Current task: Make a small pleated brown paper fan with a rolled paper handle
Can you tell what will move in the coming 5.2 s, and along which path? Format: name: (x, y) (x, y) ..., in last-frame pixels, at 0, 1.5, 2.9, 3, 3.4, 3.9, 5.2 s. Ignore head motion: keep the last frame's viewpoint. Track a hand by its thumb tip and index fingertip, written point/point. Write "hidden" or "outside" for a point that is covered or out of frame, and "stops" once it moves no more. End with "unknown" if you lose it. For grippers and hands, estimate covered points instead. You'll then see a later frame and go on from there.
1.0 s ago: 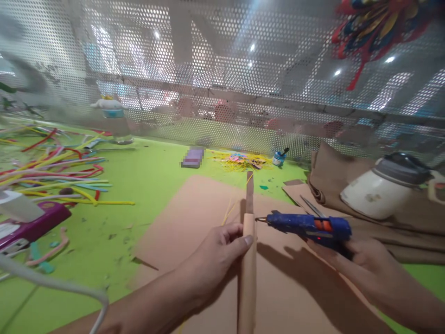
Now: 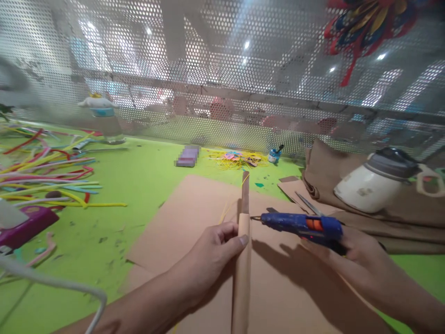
blue hot glue gun: (305, 228) (307, 241) (302, 239) (302, 234) (307, 256) (302, 242) (307, 259)
right hand: (305, 242)/(289, 222) (306, 257)/(290, 238) (306, 252)/(287, 236) (304, 251)/(287, 233) (314, 271)/(291, 253) (304, 258)/(294, 256) (323, 276)/(297, 248)

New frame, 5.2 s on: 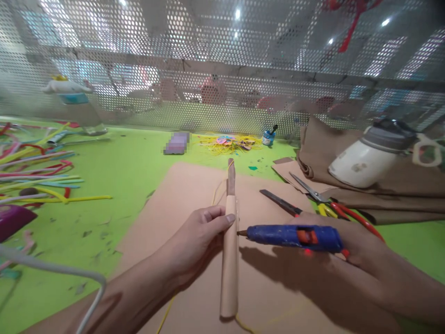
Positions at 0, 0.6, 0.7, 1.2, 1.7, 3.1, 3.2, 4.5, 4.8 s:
blue hot glue gun: (296, 238) (297, 230) (298, 234) (296, 228) (298, 224) (299, 236) (301, 240) (296, 231) (298, 236)
right hand: (310, 253)/(286, 227) (309, 248)/(285, 227) (310, 252)/(286, 229) (305, 239)/(287, 230) (309, 237)/(300, 237) (308, 255)/(286, 233) (313, 261)/(290, 234) (308, 247)/(307, 249) (309, 252)/(294, 242)

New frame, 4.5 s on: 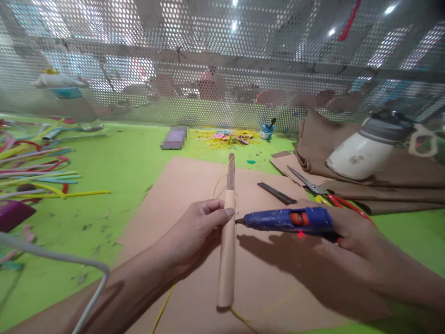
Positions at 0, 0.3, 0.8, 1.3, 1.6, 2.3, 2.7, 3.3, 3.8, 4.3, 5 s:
pleated brown paper fan with rolled handle: (228, 229) (228, 229) (228, 227) (229, 229) (231, 231) (229, 228) (230, 228) (229, 218) (230, 220) (232, 210) (227, 211)
blue hot glue gun: (291, 220) (293, 225) (296, 251) (292, 213) (292, 198) (296, 215) (289, 207) (281, 209) (276, 191) (281, 194) (281, 194)
left hand: (241, 215)/(231, 221) (240, 213)/(232, 221) (240, 212)/(231, 218) (242, 214)/(240, 219) (245, 219)/(241, 221) (241, 214)/(238, 218) (242, 214)/(239, 217) (240, 210)/(241, 205) (241, 213)/(240, 210) (238, 211)/(241, 201) (235, 210)/(237, 200)
right hand: (302, 235)/(301, 237) (303, 240)/(289, 231) (315, 267)/(288, 248) (303, 226)/(296, 228) (297, 208)/(293, 212) (306, 229)/(302, 233) (295, 221)/(290, 222) (292, 218)/(276, 200) (275, 199)/(272, 180) (229, 249)/(234, 258) (238, 249)/(242, 275)

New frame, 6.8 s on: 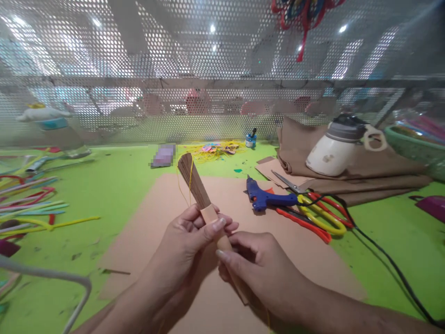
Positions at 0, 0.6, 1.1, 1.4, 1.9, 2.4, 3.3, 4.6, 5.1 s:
pleated brown paper fan with rolled handle: (214, 226) (216, 233) (216, 233) (217, 231) (219, 235) (215, 235) (212, 222) stops
left hand: (230, 219)/(219, 213) (218, 211)/(220, 216) (220, 212)/(222, 210) (224, 217)/(229, 223) (230, 227)/(224, 216) (224, 224)/(219, 219) (227, 233)/(225, 228) (223, 230)/(224, 228) (221, 228)/(222, 227)
right hand: (217, 252)/(222, 268) (215, 251)/(223, 275) (217, 254)/(224, 276) (216, 251)/(222, 270) (218, 249)/(224, 270) (226, 227)/(229, 242) (195, 160)/(196, 157) (198, 150)/(200, 147) (199, 167)/(202, 163)

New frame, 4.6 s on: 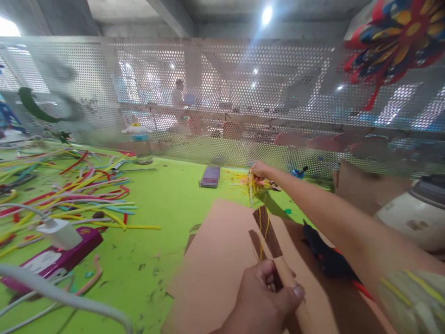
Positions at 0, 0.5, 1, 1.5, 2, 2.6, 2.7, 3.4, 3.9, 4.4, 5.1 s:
pleated brown paper fan with rolled handle: (284, 271) (283, 270) (286, 276) (285, 272) (284, 273) (286, 272) (285, 271) (298, 297) (302, 298) (298, 298) (286, 290)
blue hot glue gun: (327, 255) (327, 255) (327, 255) (327, 255) (327, 255) (327, 255) (327, 255) (327, 255) (327, 255) (330, 251) (319, 272)
translucent glue stick: hidden hidden hidden hidden hidden (255, 161) (267, 154) outside outside (369, 293) outside
left hand: (314, 291)/(297, 281) (314, 288)/(295, 280) (323, 294)/(298, 281) (321, 296)/(297, 281) (319, 299)/(300, 282) (317, 295)/(296, 281) (316, 293)/(296, 280) (315, 290)/(298, 275) (318, 288)/(302, 276) (313, 286)/(298, 272) (294, 270)/(290, 268)
right hand: (246, 175)/(247, 172) (245, 191)/(247, 187) (255, 185)/(257, 183) (258, 178)/(258, 176) (235, 173)/(236, 169) (246, 146)/(248, 144) (261, 129)/(261, 128) (382, 310)/(352, 285) outside/(360, 330) (354, 268)/(338, 249) (348, 300)/(334, 273)

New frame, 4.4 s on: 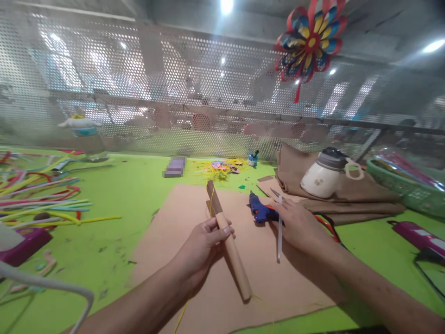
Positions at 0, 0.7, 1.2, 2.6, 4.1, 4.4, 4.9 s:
pleated brown paper fan with rolled handle: (229, 240) (224, 240) (217, 238) (215, 240) stops
blue hot glue gun: (264, 212) (251, 224) (248, 224) (238, 224) stops
translucent glue stick: (280, 230) (277, 253) (274, 248) (266, 242) (255, 265) stops
left hand: (237, 229)/(232, 225) (230, 226)/(228, 224) (223, 221)/(219, 223) (231, 217)/(220, 231) (230, 215)/(218, 229) (229, 215)/(216, 232) (229, 215)/(215, 234)
right hand: (274, 217)/(266, 208) (262, 235)/(254, 220) (258, 235)/(252, 224) (256, 233)/(245, 216) (250, 258)/(259, 282) (247, 256)/(258, 280) (242, 249)/(252, 274)

